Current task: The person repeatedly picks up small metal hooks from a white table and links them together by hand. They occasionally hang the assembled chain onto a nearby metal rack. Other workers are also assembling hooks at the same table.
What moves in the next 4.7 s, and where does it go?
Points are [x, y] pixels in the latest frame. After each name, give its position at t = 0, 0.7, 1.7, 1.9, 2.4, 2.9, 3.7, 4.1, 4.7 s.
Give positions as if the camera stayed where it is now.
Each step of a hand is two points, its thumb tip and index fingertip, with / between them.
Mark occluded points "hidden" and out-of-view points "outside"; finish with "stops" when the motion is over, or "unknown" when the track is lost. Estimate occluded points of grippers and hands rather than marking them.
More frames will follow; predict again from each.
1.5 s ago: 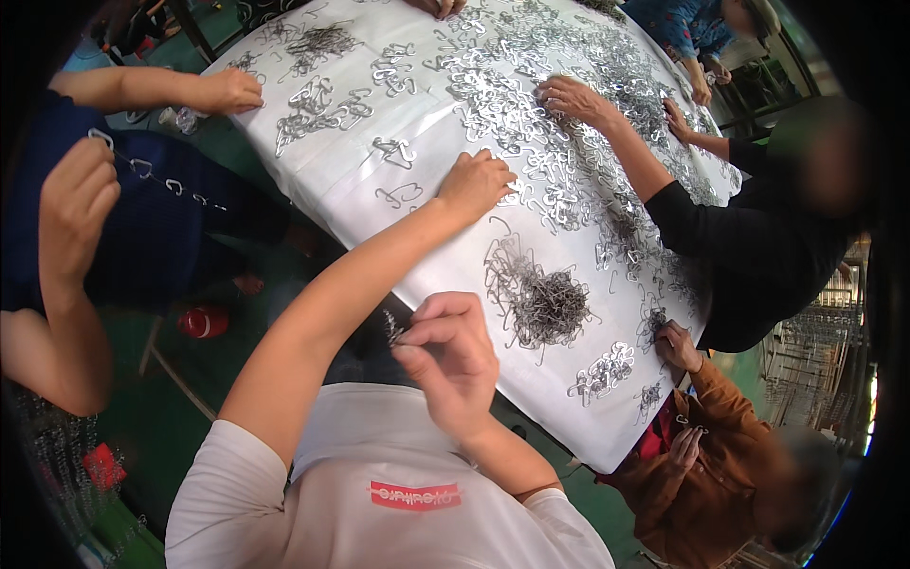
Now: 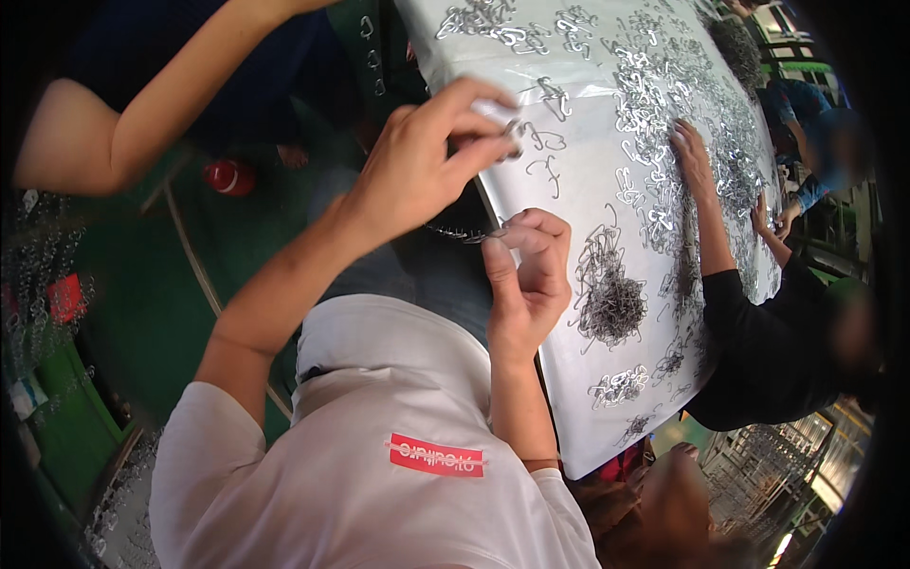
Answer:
chain of linked metal hooks: [466, 235] [480, 215] [436, 199] [426, 198] [397, 214] [390, 221] [390, 220] [370, 238] [331, 229]
left hand: [508, 143]/[509, 122] [458, 206]/[465, 196] [393, 194]/[392, 184] [378, 198]/[376, 187] [355, 206]/[353, 197] [356, 210]/[353, 201] [355, 219]/[353, 210] [344, 231]/[338, 222] [327, 237]/[317, 234]
right hand: [481, 241]/[496, 239] [573, 227]/[580, 218] [597, 213]/[596, 210] [590, 235]/[590, 237] [610, 239]/[612, 238] [614, 229]/[614, 227] [604, 210]/[607, 210] [612, 210]/[614, 210] [432, 222]/[433, 219]

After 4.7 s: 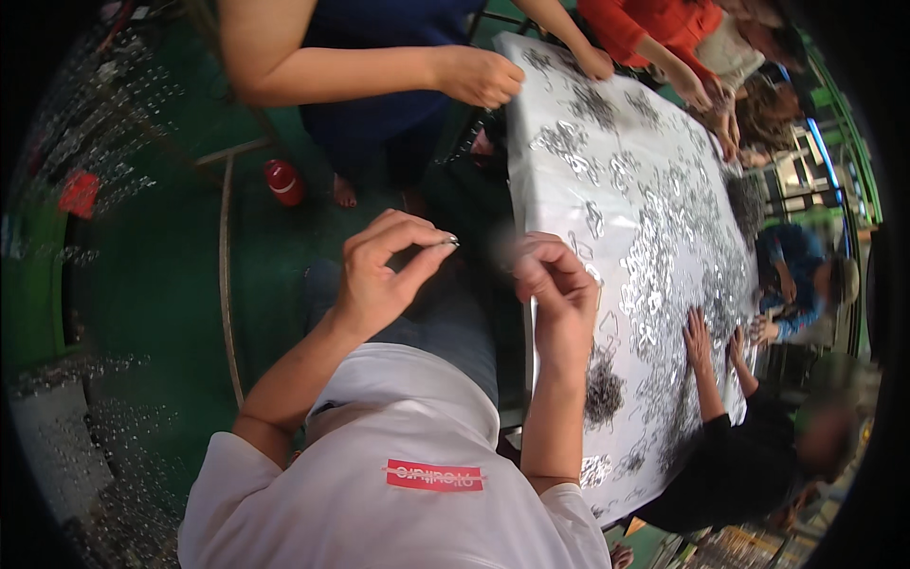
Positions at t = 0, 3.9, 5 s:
chain of linked metal hooks: [451, 242] [40, 386] [66, 415]
right hand: [521, 264]/[522, 262] [116, 233]/[118, 223] [145, 263]/[144, 256]

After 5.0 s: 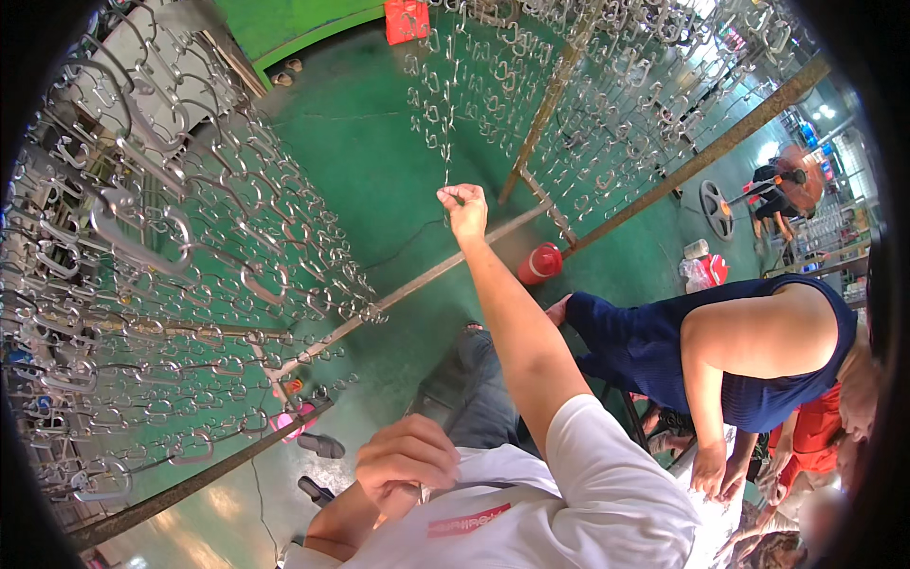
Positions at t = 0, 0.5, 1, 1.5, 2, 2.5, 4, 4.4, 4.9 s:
chain of linked metal hooks: hidden hidden hidden hidden hidden [580, 552] [604, 543] [593, 552] outside
thin wire hook: hidden hidden hidden [602, 564] [602, 564] [602, 564] [594, 560] [600, 564] outside
left hand: [425, 480]/[441, 479] [459, 477]/[480, 476] [610, 563]/[604, 546] [622, 566]/[623, 565] [620, 556]/[623, 556] [626, 547]/[631, 545] [603, 538]/[609, 541] [591, 547]/[599, 551] [581, 562]/[589, 567]
right hand: [438, 195]/[443, 191] [469, 202]/[475, 195] [561, 409]/[567, 402] [570, 528]/[577, 527] [564, 545]/[570, 544] [576, 555]/[582, 554] [591, 558]/[589, 560] [593, 563]/[592, 561] outside

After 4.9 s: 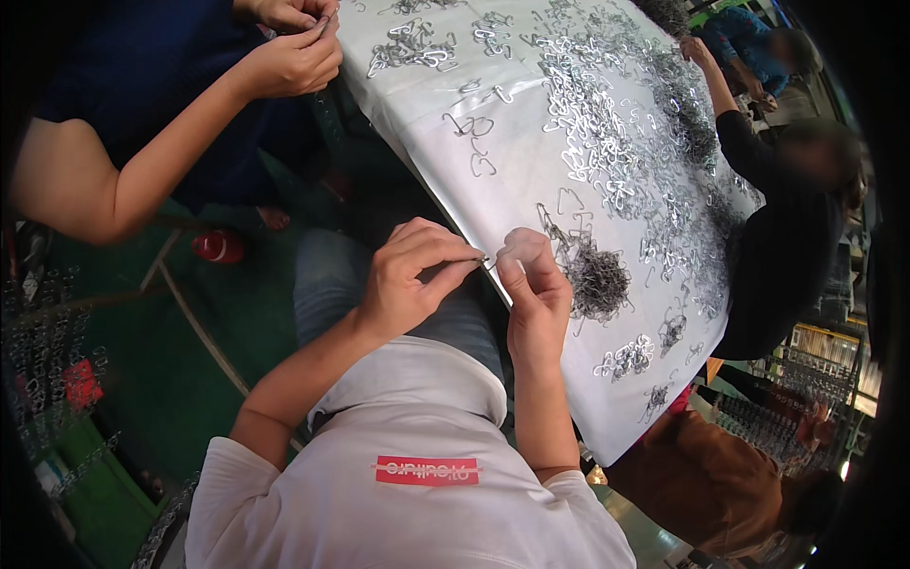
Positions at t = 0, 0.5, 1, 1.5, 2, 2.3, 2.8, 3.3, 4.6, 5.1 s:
chain of linked metal hooks: [483, 262] [487, 260] [474, 271] [468, 261] [466, 264] [472, 270] [492, 273] [496, 274] [504, 263] [492, 262]
flat silver hook: [500, 94] [500, 94] [489, 151] [470, 239] hidden hidden hidden hidden hidden hidden
left hand: [467, 264]/[474, 253] [516, 166]/[525, 157] [531, 121]/[530, 116] [462, 232]/[463, 216] [454, 266]/[457, 256] [464, 272]/[465, 263] [481, 275]/[484, 268] [486, 247]/[496, 231] [488, 264]/[498, 252] [478, 266]/[488, 252]
right hand: [499, 260]/[501, 257] [492, 282]/[501, 278] [470, 287]/[477, 281] [464, 272]/[472, 266] [572, 208]/[574, 205] [573, 199]/[577, 196] [522, 272]/[523, 266] [505, 285]/[513, 278] [490, 280]/[500, 268] [549, 198]/[557, 201]

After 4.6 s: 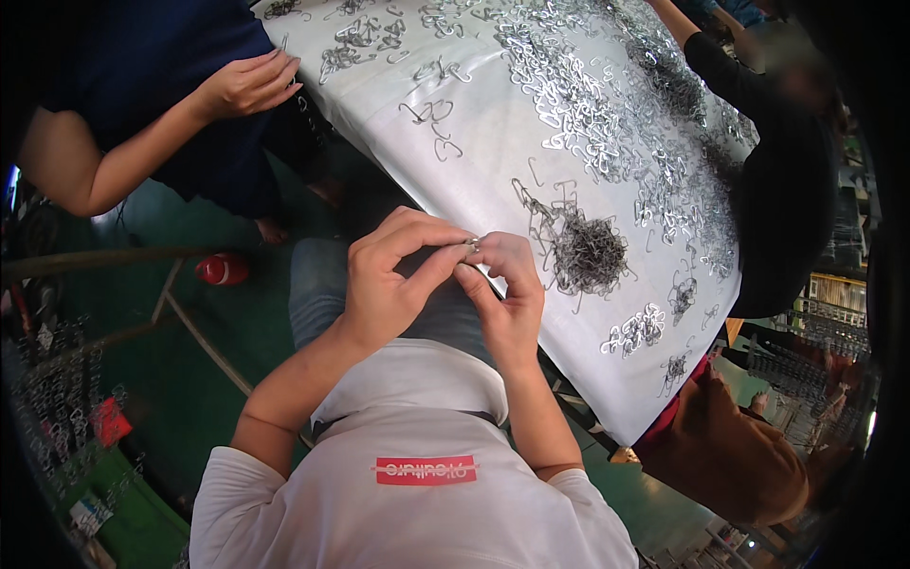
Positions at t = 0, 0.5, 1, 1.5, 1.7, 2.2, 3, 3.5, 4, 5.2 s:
chain of linked metal hooks: [472, 248] [457, 248] [482, 248] [483, 262] [480, 268] [481, 269] [447, 284] [487, 265] [457, 263] [458, 266]
left hand: [453, 250]/[460, 236] [445, 254]/[451, 238] [469, 254]/[468, 242] [485, 185]/[495, 169] [558, 150]/[572, 135] [498, 163]/[513, 147] [498, 185]/[496, 176] [467, 267]/[471, 256] [447, 266]/[448, 257] [474, 185]/[485, 170]
right hand: [463, 266]/[472, 253] [530, 172]/[540, 175] [516, 249]/[515, 249] [498, 269]/[506, 265] [485, 286]/[491, 280] [482, 293]/[487, 284] [464, 292]/[470, 287] [481, 274]/[490, 263] [572, 179]/[573, 176] [477, 279]/[486, 273]

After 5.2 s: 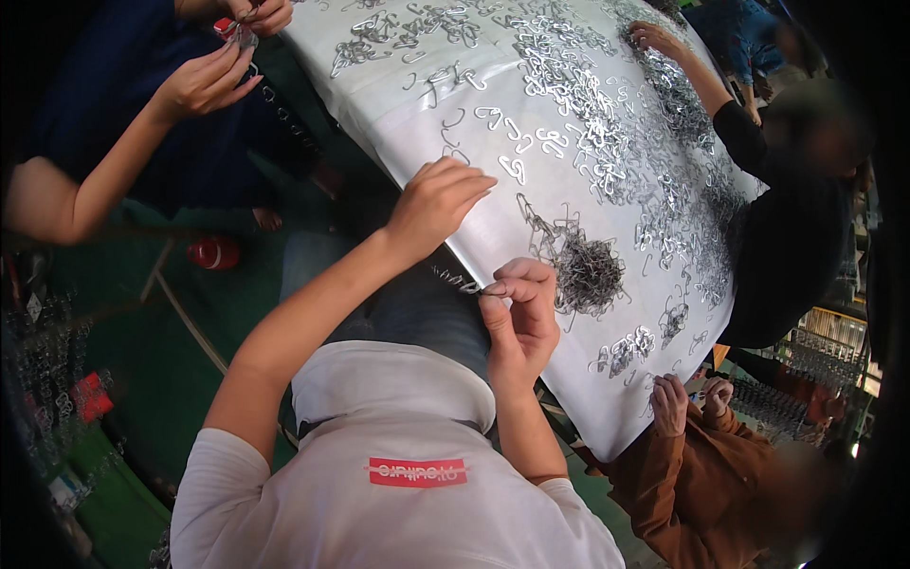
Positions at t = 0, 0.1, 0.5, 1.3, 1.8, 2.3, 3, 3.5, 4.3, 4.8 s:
chain of linked metal hooks: [459, 282] [460, 282] [471, 288] [470, 286] [466, 275] [462, 255] [390, 253] [389, 258] [404, 266] [410, 267]
flat silver hook: [513, 169] [513, 169] [513, 169] [513, 169] [482, 230] [466, 249] hidden hidden hidden hidden
left hand: [480, 196]/[492, 183] [496, 180]/[512, 167] [499, 159]/[515, 149] [499, 171]/[505, 168] [472, 238]/[480, 214] [453, 243]/[459, 229] [378, 253]/[380, 241] [376, 257]/[382, 245] [394, 269]/[398, 253] [398, 270]/[392, 239]
right hand: [477, 296]/[486, 290] [476, 300]/[486, 294] [476, 298]/[483, 295] [476, 295]/[485, 290] [470, 282]/[478, 277] [449, 266]/[457, 263] [527, 204]/[535, 204] [558, 210]/[560, 211] [557, 223]/[555, 225] [422, 259]/[422, 256]

